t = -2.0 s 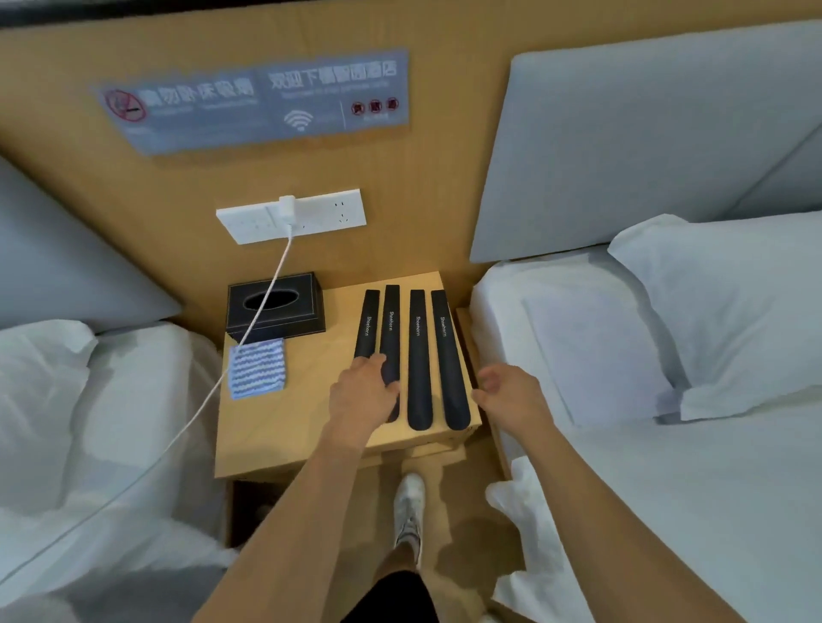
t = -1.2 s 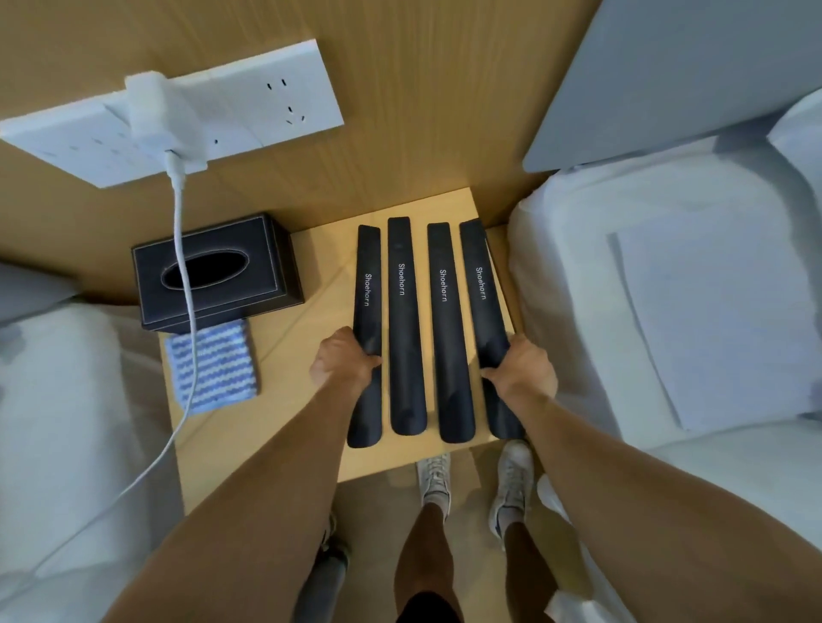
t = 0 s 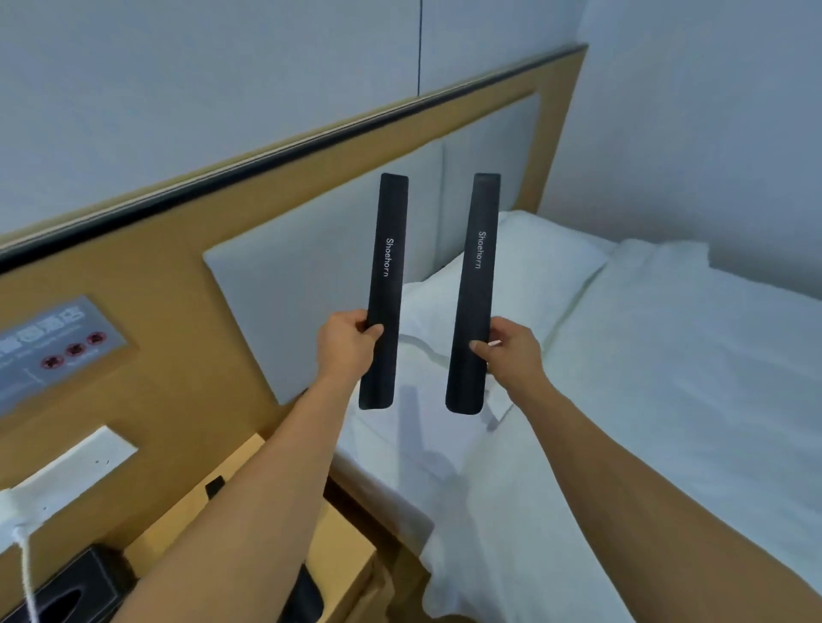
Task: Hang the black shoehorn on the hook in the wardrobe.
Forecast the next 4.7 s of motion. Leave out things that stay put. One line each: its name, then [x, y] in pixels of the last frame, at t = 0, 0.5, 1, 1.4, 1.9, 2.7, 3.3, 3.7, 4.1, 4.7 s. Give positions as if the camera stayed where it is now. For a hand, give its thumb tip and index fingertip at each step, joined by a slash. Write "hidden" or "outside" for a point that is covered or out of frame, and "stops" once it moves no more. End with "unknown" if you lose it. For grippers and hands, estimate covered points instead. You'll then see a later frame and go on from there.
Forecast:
black shoehorn: [385, 292] outside hidden hidden hidden hidden hidden hidden hidden hidden
black shoehorn: [475, 294] outside hidden hidden hidden hidden hidden hidden hidden hidden
left hand: [380, 326]/[380, 327] [779, 225]/[780, 198] outside unknown
right hand: [474, 347]/[474, 335] outside outside unknown

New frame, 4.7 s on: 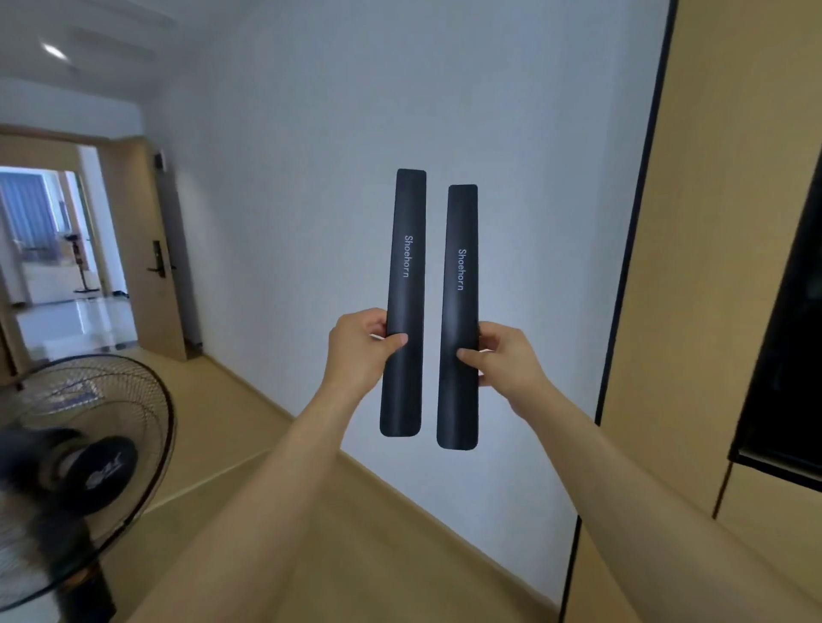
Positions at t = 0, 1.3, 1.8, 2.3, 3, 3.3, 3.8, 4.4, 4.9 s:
black shoehorn: [406, 302] [290, 257] [271, 246] [234, 249] [188, 243] [169, 236] [135, 238] [72, 239] [4, 235]
black shoehorn: [460, 317] [312, 261] [288, 249] [249, 250] [202, 246] [183, 237] [148, 240] [84, 240] [15, 237]
left hand: [402, 337]/[404, 329] [292, 269]/[292, 264] [272, 255]/[271, 252] [235, 257]/[235, 254] [190, 251]/[188, 248] [170, 244]/[170, 241] [137, 246]/[137, 242] [78, 246]/[73, 244] [9, 243]/[9, 240]
right hand: [463, 354]/[457, 337] [314, 275]/[311, 268] [291, 260]/[287, 254] [251, 259]/[248, 254] [206, 254]/[202, 250] [185, 246]/[182, 240] [150, 248]/[147, 244] [89, 249]/[86, 245] [21, 246]/[16, 241]

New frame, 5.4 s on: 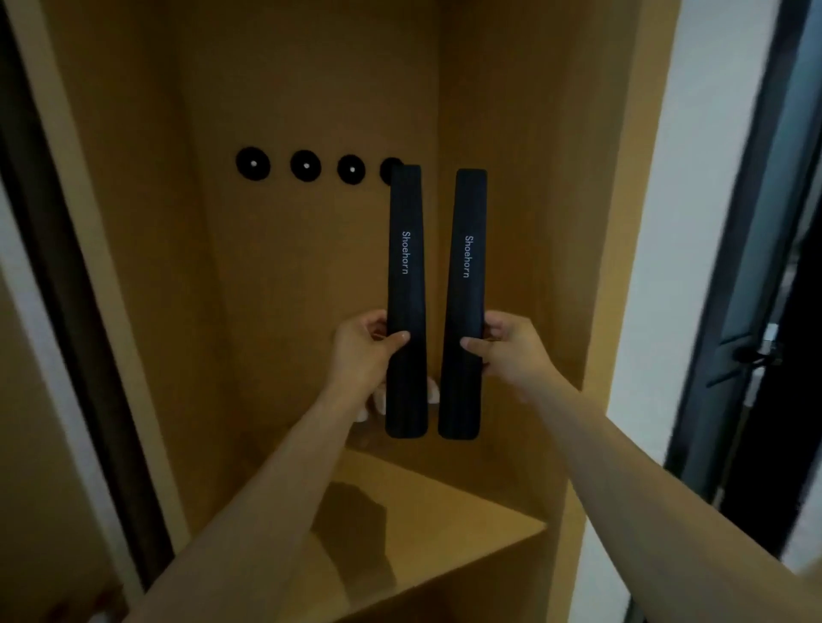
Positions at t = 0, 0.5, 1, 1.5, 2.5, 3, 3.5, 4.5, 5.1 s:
black shoehorn: [407, 301] [322, 264] [269, 222] [253, 200] [255, 191] [257, 191] [258, 190] [252, 192] [251, 192]
black shoehorn: [465, 303] [375, 267] [329, 245] [325, 227] [326, 226] [312, 204] [307, 193] stops
left hand: [409, 331]/[408, 321] [329, 292]/[327, 282] [275, 247]/[275, 242] [256, 217]/[248, 214] [269, 196]/[236, 185] [257, 213]/[241, 207] [268, 210]/[254, 202] [244, 228]/[248, 227] [240, 228]/[246, 227]
right hand: [462, 342]/[457, 321] [372, 300]/[366, 285] [333, 274]/[326, 261] [327, 256]/[322, 242] [326, 252]/[321, 239] [312, 228]/[316, 218] [309, 217]/[315, 218] stops

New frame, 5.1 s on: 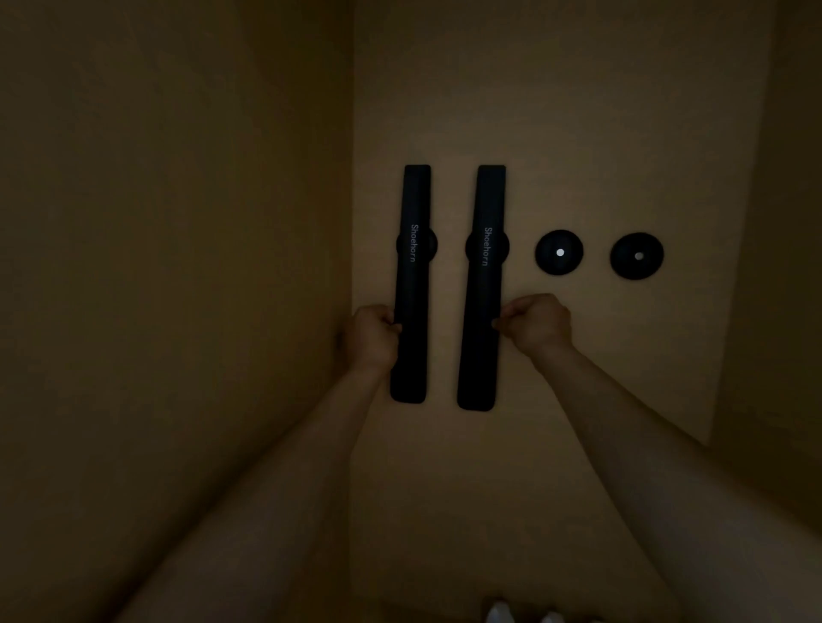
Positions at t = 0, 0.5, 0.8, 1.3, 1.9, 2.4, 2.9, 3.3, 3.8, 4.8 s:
left hand: [390, 330]/[396, 331] [400, 322]/[392, 316] [418, 290]/[403, 269] [508, 344]/[483, 318] [520, 520]/[479, 451] outside unknown
right hand: [493, 322]/[500, 316] [493, 322]/[502, 318] [503, 327]/[509, 324] [559, 378]/[579, 356] [581, 555]/[593, 488] outside unknown

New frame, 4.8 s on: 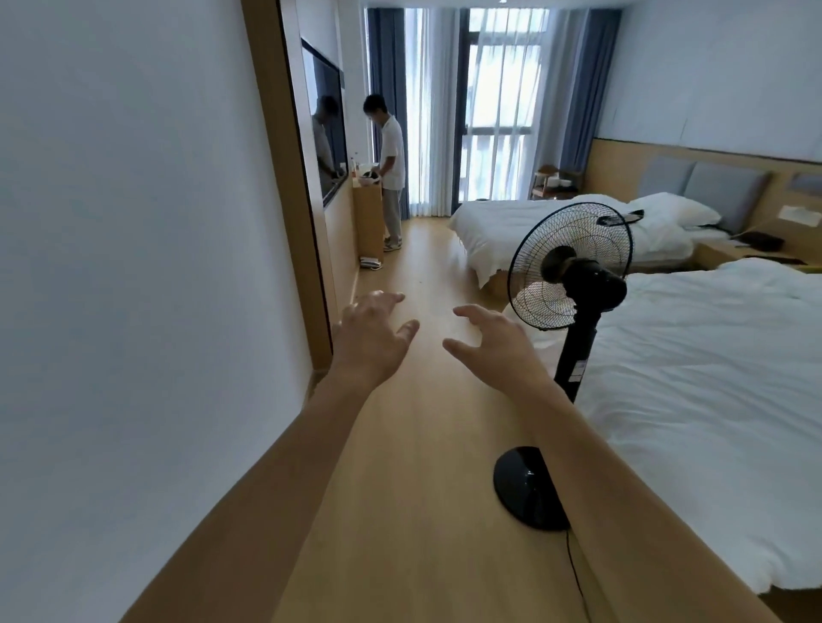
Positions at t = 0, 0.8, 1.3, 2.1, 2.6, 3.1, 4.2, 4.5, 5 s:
left hand: [414, 319]/[400, 292] [408, 233]/[400, 223] [406, 215]/[401, 208] [421, 188]/[419, 184] [442, 177]/[442, 173] [491, 172]/[494, 168] [578, 174]/[582, 171] [608, 179]/[614, 177] [651, 185]/[658, 183]
right hand: [443, 340]/[453, 310] [421, 244]/[427, 233] [415, 224]/[420, 217] [426, 195]/[433, 191] [448, 183]/[456, 180] [494, 176]/[504, 173] [584, 178]/[595, 176] [614, 182]/[625, 180] [654, 185]/[664, 185]

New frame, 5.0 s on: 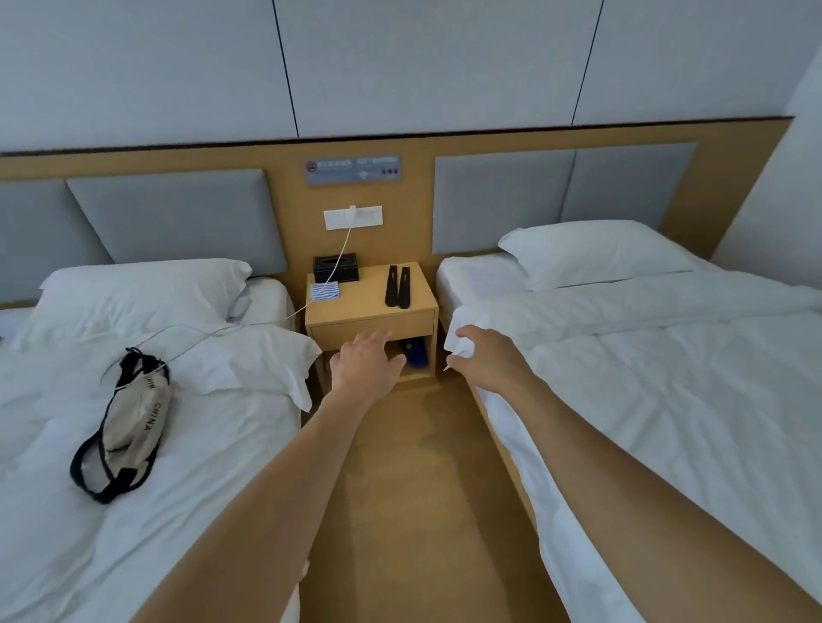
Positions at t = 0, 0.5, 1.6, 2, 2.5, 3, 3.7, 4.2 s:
black shoehorn: [392, 285] [392, 285] [392, 285] [392, 285] [395, 287] [422, 242] [507, 142] [553, 123]
black shoehorn: [405, 286] [405, 286] [405, 286] [405, 286] [406, 286] [439, 252] [529, 148] [567, 132]
left hand: [402, 354]/[388, 329] [387, 285]/[380, 274] [391, 255]/[387, 255] [391, 277]/[384, 278] [394, 292]/[386, 292] [416, 250]/[411, 250] [497, 156]/[496, 150] [539, 140]/[543, 134]
right hand: [446, 354]/[456, 331] [415, 287]/[419, 275] [407, 254]/[414, 255] [404, 278]/[410, 278] [410, 292]/[411, 292] [434, 259]/[438, 258] [518, 169]/[529, 160] [557, 161]/[566, 151]

